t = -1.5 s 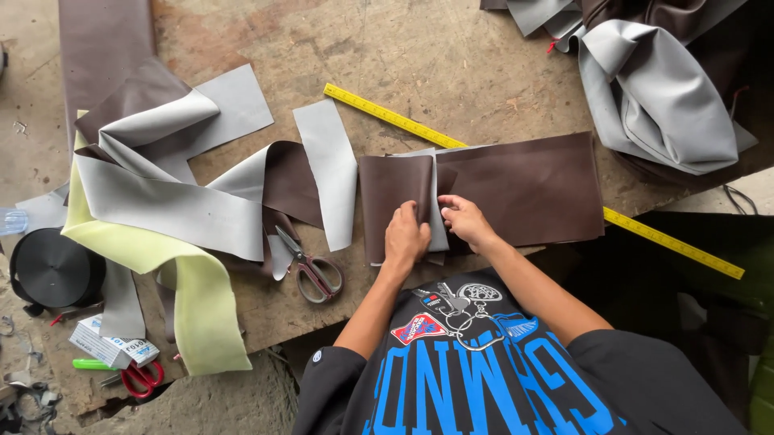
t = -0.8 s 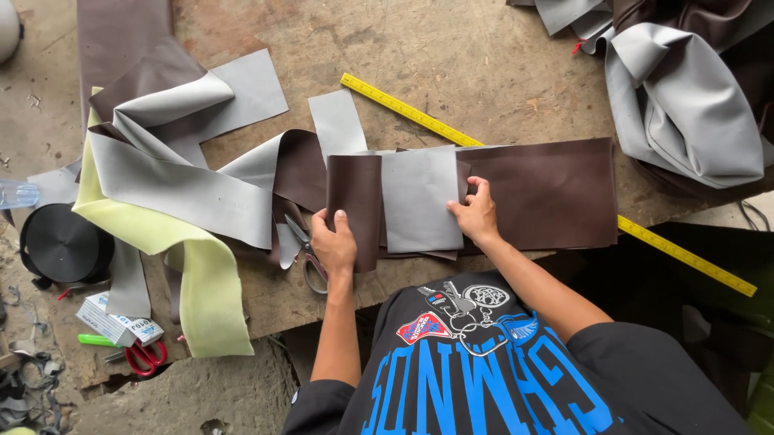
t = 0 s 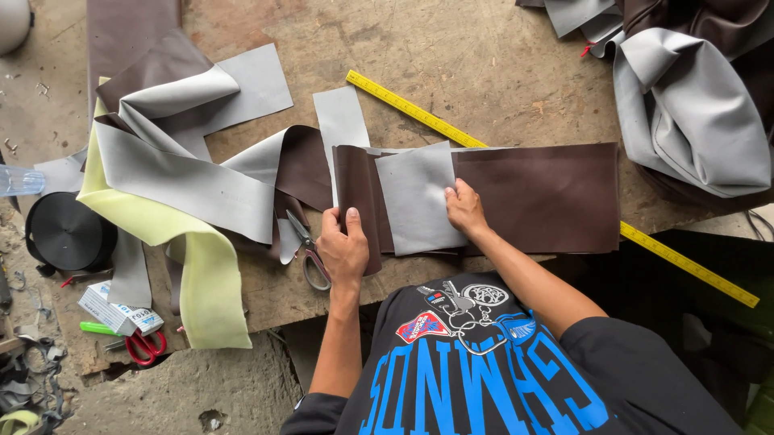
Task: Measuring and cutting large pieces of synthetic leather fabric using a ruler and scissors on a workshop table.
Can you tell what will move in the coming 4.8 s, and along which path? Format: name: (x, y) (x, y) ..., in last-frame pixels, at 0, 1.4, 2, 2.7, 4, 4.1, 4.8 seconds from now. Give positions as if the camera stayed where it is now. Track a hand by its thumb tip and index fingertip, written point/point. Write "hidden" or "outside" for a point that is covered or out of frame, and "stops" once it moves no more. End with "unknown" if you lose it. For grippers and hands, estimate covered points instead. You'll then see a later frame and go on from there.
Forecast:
stack of brown synthetic leather panels: (476, 202) (534, 197) (505, 203) (503, 214) outside outside outside
left hand: (349, 211)/(349, 214) (484, 229)/(459, 207) (438, 208)/(425, 200) (453, 232)/(440, 217) (482, 292)/(472, 283) (495, 313)/(484, 299) (501, 352)/(489, 343)
right hand: (450, 188)/(447, 188) (592, 211)/(629, 206) (543, 219)/(553, 215) (505, 218)/(513, 212) outside outside (562, 405)/(553, 401)

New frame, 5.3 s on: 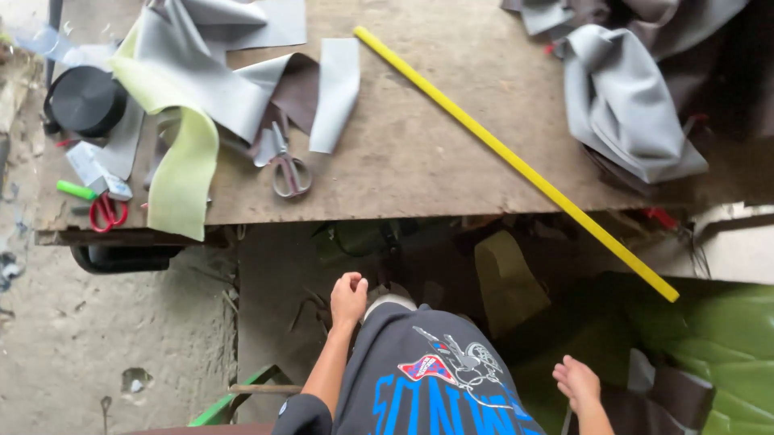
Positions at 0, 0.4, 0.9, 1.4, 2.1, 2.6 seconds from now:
long grey-backed brown leather strip: (260, 91) (260, 91) (272, 86) (368, 49) (524, 108) (484, 192)
left hand: (362, 282)/(361, 279) (302, 174)/(300, 168) (341, 121)/(342, 115) (418, 120)/(417, 90) (404, 104)/(382, 78) (392, 72)/(389, 65)
right hand: (566, 356)/(566, 361) (468, 274)/(472, 275) (460, 247)/(463, 250) (392, 79)/(420, 79) (601, 187)/(609, 202) (506, 341)/(519, 368)

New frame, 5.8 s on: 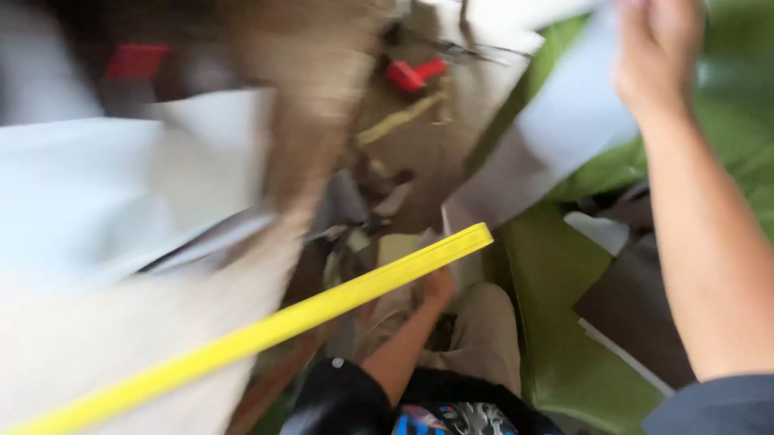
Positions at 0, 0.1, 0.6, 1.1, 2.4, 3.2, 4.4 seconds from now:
long grey-backed brown leather strip: (550, 139) (534, 135) outside outside hidden hidden outside
left hand: (440, 257)/(440, 251) (436, 278)/(436, 274) outside unknown
right hand: outside outside (627, 244)/(633, 239) outside unknown

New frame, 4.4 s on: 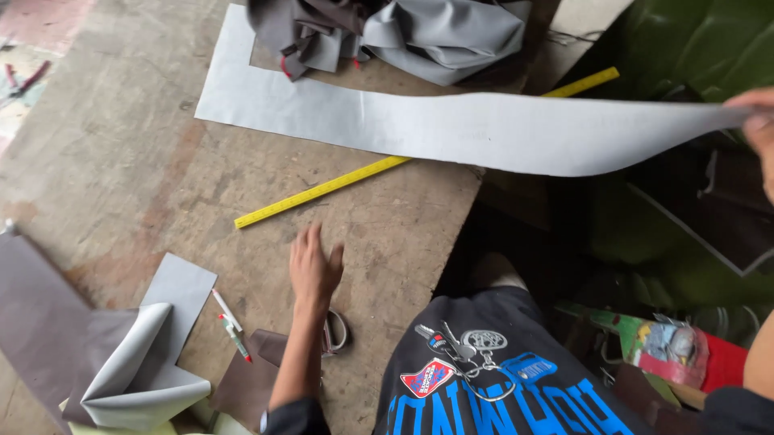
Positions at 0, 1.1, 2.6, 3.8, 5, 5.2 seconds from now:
long grey-backed brown leather strip: (447, 127) hidden (394, 140) (402, 163) (403, 175) (401, 181)
scissors with maroon-grey handles: (333, 332) hidden (320, 306) (435, 290) (435, 304) (433, 298)
right hand: (741, 115)/(729, 107) (436, 108)/(385, 119) (437, 220)/(446, 180) (439, 247)/(435, 222) (442, 261)/(436, 230) (442, 265)/(434, 226)

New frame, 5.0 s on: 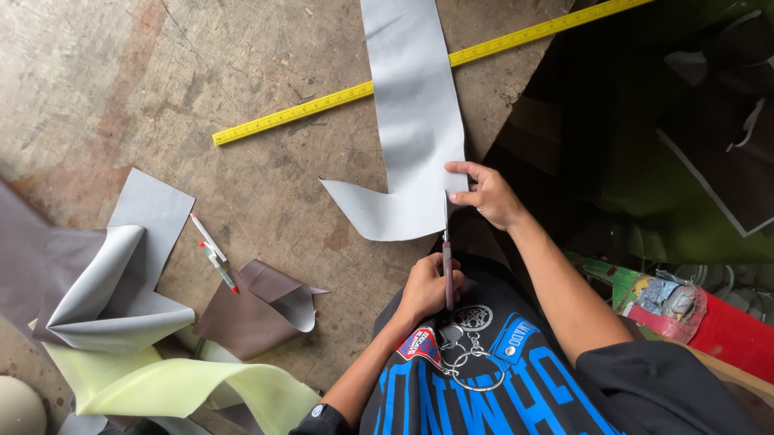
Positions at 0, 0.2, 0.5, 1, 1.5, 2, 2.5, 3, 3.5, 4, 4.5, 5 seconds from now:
long grey-backed brown leather strip: (415, 97) (412, 105) (410, 110) (407, 109) (410, 101) (416, 107) (423, 108) (425, 118) (429, 122) (427, 125) (436, 130) (440, 140)
scissors with maroon-grey handles: (446, 254) (445, 246) (443, 243) (440, 241) (439, 240) (440, 232) (446, 231) (451, 231) (450, 220) stops
left hand: (466, 282)/(464, 273) (466, 274)/(463, 264) (464, 271)/(463, 263) (459, 270)/(458, 260) (458, 270)/(455, 260) (460, 261)/(456, 253) (461, 267)/(458, 257) (465, 264)/(462, 255) (470, 250)/(467, 243) stops
right hand: (451, 203)/(447, 167) (450, 207)/(445, 162) (449, 210)/(444, 165) (442, 197)/(438, 157) (442, 191)/(438, 155) (441, 196)/(436, 155) (448, 194)/(443, 157) (451, 181)/(448, 150) (450, 185)/(447, 146) (451, 190)/(447, 153) (456, 180)/(453, 145) (458, 176)/(459, 139)

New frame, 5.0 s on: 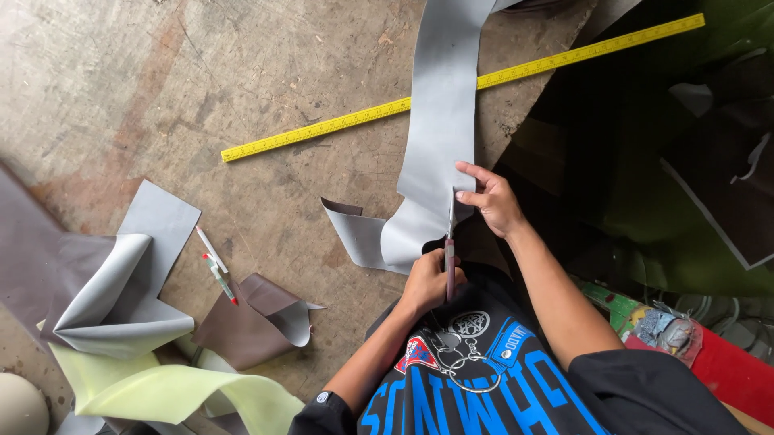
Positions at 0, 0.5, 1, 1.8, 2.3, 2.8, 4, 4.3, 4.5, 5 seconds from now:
long grey-backed brown leather strip: (439, 163) (442, 173) (453, 167) (455, 148) (466, 130) (466, 115) (475, 116) (482, 121) (480, 129) (472, 143)
scissors with maroon-grey handles: (450, 245) (454, 243) (462, 227) (470, 206) (478, 191) (479, 174) (482, 164) (489, 165) (491, 168) (488, 181)
left hand: (463, 279)/(461, 267) (467, 274)/(464, 264) (477, 262)/(472, 253) (487, 241)/(483, 235) (494, 223)/(490, 218) (497, 209)/(493, 203) (500, 199)/(496, 193) (502, 197)/(498, 192) (499, 202)/(498, 196) (503, 211)/(500, 206)
right hand: (456, 199)/(458, 163) (458, 202)/(461, 167) (470, 199)/(476, 155) (474, 180)/(478, 139) (483, 158)/(487, 121) (486, 133)/(491, 97) (493, 121)/(500, 84) (501, 125)/(510, 77) (502, 126)/(510, 82) (499, 129)/(503, 97)

